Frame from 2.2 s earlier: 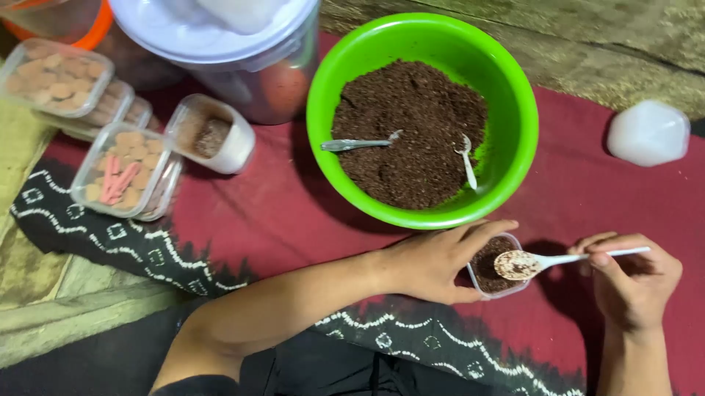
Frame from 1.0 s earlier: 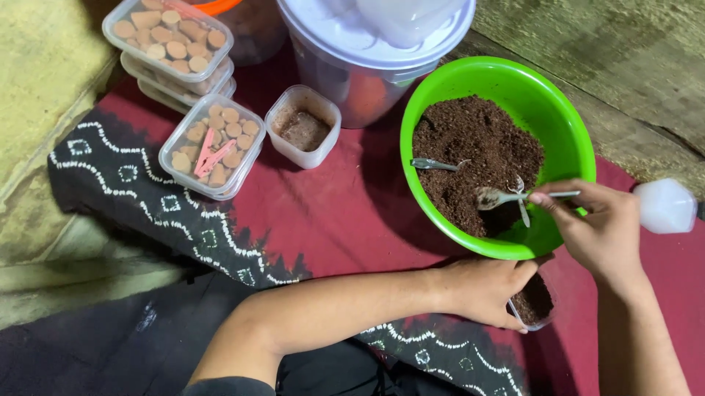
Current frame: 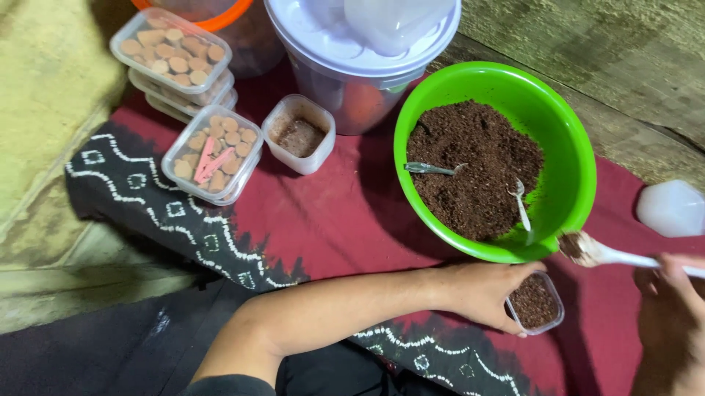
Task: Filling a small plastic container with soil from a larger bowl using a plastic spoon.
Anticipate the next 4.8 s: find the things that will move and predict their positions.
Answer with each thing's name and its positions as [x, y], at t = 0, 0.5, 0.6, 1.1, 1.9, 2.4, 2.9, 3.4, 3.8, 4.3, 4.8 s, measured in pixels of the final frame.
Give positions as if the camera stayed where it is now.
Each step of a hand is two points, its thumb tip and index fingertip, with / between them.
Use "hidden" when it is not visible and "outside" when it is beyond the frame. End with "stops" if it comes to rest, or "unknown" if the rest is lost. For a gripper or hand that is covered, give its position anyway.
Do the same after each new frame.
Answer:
white plastic spoon: [622, 257] [582, 300] [570, 295] [568, 294] [594, 305] [567, 297] [574, 299] [586, 303] [584, 303] [576, 306] [582, 305]
small clear square container of soil: [534, 303] [535, 301] [535, 300] [542, 302] [541, 299] [543, 299] [546, 300] [545, 301] [547, 301] stops
left hand: [521, 339]/[543, 271] [520, 336]/[549, 281] [521, 335]/[550, 277] [532, 334]/[557, 278] [533, 333]/[556, 276] [538, 335]/[562, 272] [543, 340]/[565, 273] [537, 338]/[559, 272] [543, 336]/[563, 269] [542, 336]/[566, 274] [535, 325]/[564, 267]
right hand: [664, 261]/[672, 284] [618, 304]/[617, 291] [605, 299]/[605, 286] [600, 296]/[603, 292] [628, 320]/[630, 317] [591, 298]/[591, 299] [602, 303]/[599, 302] [620, 308]/[615, 307] [614, 310]/[613, 311] [602, 311]/[602, 315] [611, 308]/[608, 310]

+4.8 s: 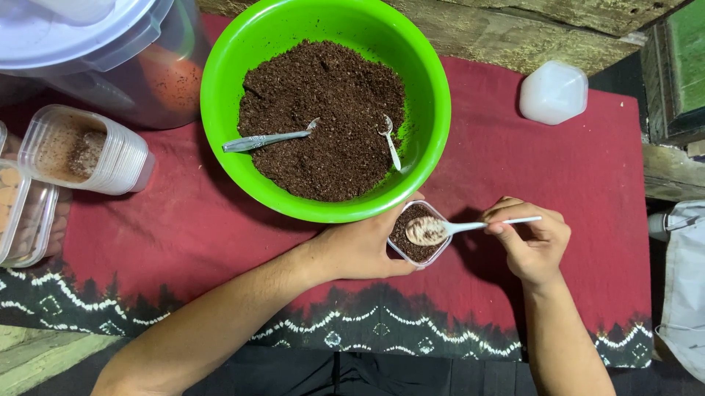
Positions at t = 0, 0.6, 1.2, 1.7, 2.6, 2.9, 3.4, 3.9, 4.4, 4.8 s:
white plastic spoon: [465, 227] [455, 224] [456, 228] [451, 227] [452, 224] [452, 223] [447, 224] [455, 217] [457, 223] [454, 224]
left hand: [414, 267]/[428, 197] [401, 267]/[429, 189] [396, 265]/[430, 187] [395, 265]/[428, 187] [413, 277]/[425, 197] [413, 293]/[427, 195] [413, 275]/[419, 186] [418, 260]/[426, 198] [401, 257]/[428, 185] [397, 259]/[423, 183]
right hand: [489, 221]/[489, 223] [479, 222]/[479, 222] [476, 225]/[476, 224] [468, 224]/[469, 222] [471, 220]/[470, 219] [471, 222]/[471, 219] [469, 221]/[467, 219] [474, 212]/[472, 212] [477, 217]/[474, 217] [474, 217]/[472, 218]

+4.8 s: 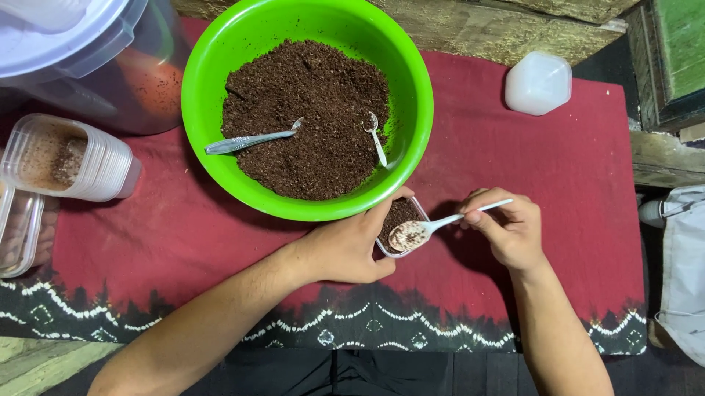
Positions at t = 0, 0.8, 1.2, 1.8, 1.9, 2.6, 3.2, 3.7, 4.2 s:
white plastic spoon: [445, 221] [456, 213] [501, 177] [383, 114] [374, 120] [411, 140] [445, 213] [434, 229] [431, 227]
small clear square container of soil: [402, 225] [393, 229] [383, 235] [366, 240] [365, 242] [371, 234] [397, 232] stops
left hand: [388, 258]/[412, 182] [384, 261]/[405, 180] [369, 268]/[395, 201] [350, 274]/[371, 204] [353, 274]/[375, 197] [362, 269]/[383, 200] [390, 265]/[408, 198] stops
right hand: [465, 213]/[463, 214] [480, 207]/[477, 208] [537, 177]/[536, 174] [398, 110]/[397, 105] [385, 115]/[384, 111] [444, 134]/[441, 136] [469, 209]/[466, 211] [468, 231]/[461, 252] [465, 232]/[457, 249]

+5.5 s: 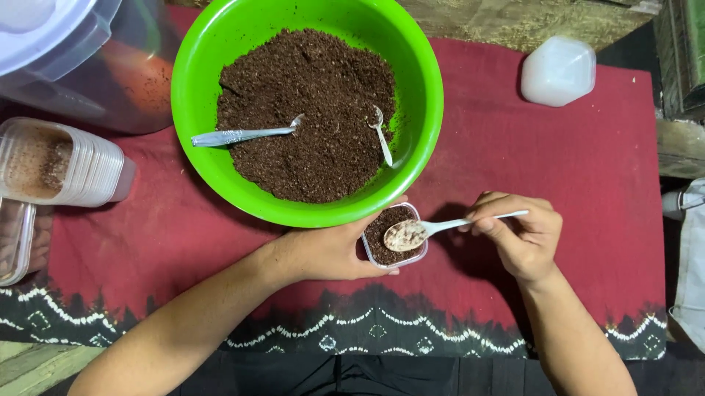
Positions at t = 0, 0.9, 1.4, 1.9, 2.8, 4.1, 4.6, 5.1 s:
white plastic spoon: [447, 224] [433, 228] [448, 222] [455, 214] [454, 215] [516, 181] [413, 130] [379, 143]
small clear square container of soil: [394, 235] [395, 236] [397, 240] [398, 240] [397, 242] [386, 244] [379, 251] [376, 251]
left hand: [390, 275]/[406, 198] [391, 275]/[406, 197] [394, 279]/[411, 205] [394, 281]/[410, 201] [393, 283]/[411, 205] [370, 277]/[402, 209] [363, 286]/[398, 219] [354, 283]/[391, 195]
right hand: [477, 218]/[470, 221] [457, 224]/[454, 222] [478, 217]/[475, 218] [484, 214]/[483, 211] [484, 212]/[481, 210] [562, 185]/[559, 178] [430, 130]/[427, 125] [393, 133]/[392, 133]

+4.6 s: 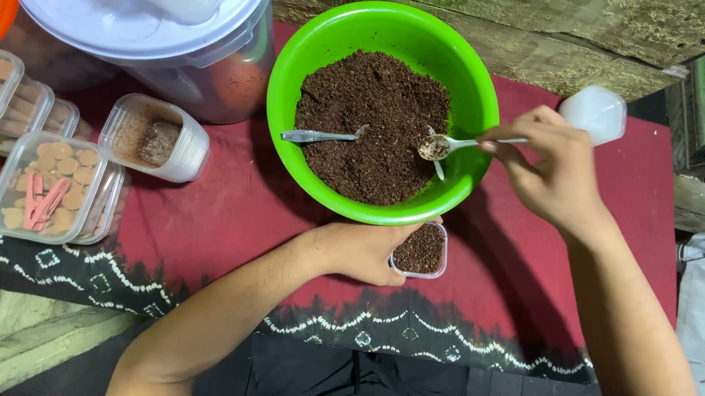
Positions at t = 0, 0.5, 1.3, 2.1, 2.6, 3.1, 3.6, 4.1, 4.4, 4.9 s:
white plastic spoon: [466, 143] [432, 151] [472, 146] [485, 151] [483, 152] [483, 153] [494, 154] [487, 241] [457, 251] [467, 252]
left hand: [401, 280]/[439, 222] [397, 274]/[437, 199] [398, 272]/[435, 214] [399, 271]/[436, 212] [399, 270]/[435, 213] [398, 270]/[437, 213] [398, 271]/[438, 214] [422, 272]/[442, 223] [421, 273]/[441, 233] [430, 270]/[446, 254]
right hand: [482, 144]/[480, 139] [446, 144]/[446, 143] [502, 144]/[500, 146] [514, 153]/[515, 153] [512, 157]/[512, 158] [511, 157]/[510, 159] [530, 157]/[525, 154] [524, 246]/[516, 238] [495, 274]/[489, 272] [507, 277]/[502, 273]

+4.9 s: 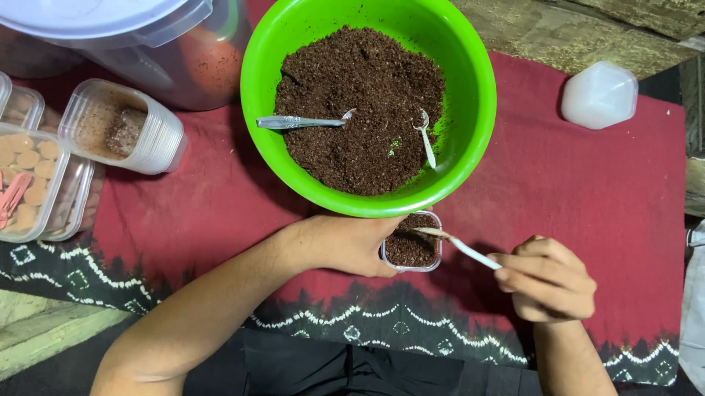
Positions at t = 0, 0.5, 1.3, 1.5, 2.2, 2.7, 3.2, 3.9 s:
left hand: [422, 268]/[439, 251] [401, 274]/[436, 191] [402, 279]/[435, 195] [402, 276]/[436, 197] [419, 294]/[434, 215] [410, 277]/[432, 188] [405, 270]/[434, 180] [420, 287]/[432, 193]
right hand: [505, 275]/[499, 270] [500, 240]/[492, 240] [485, 249]/[484, 248] [495, 258]/[490, 255] [492, 267]/[491, 263] [493, 276]/[492, 273] [498, 274]/[498, 271] [506, 259]/[505, 255]

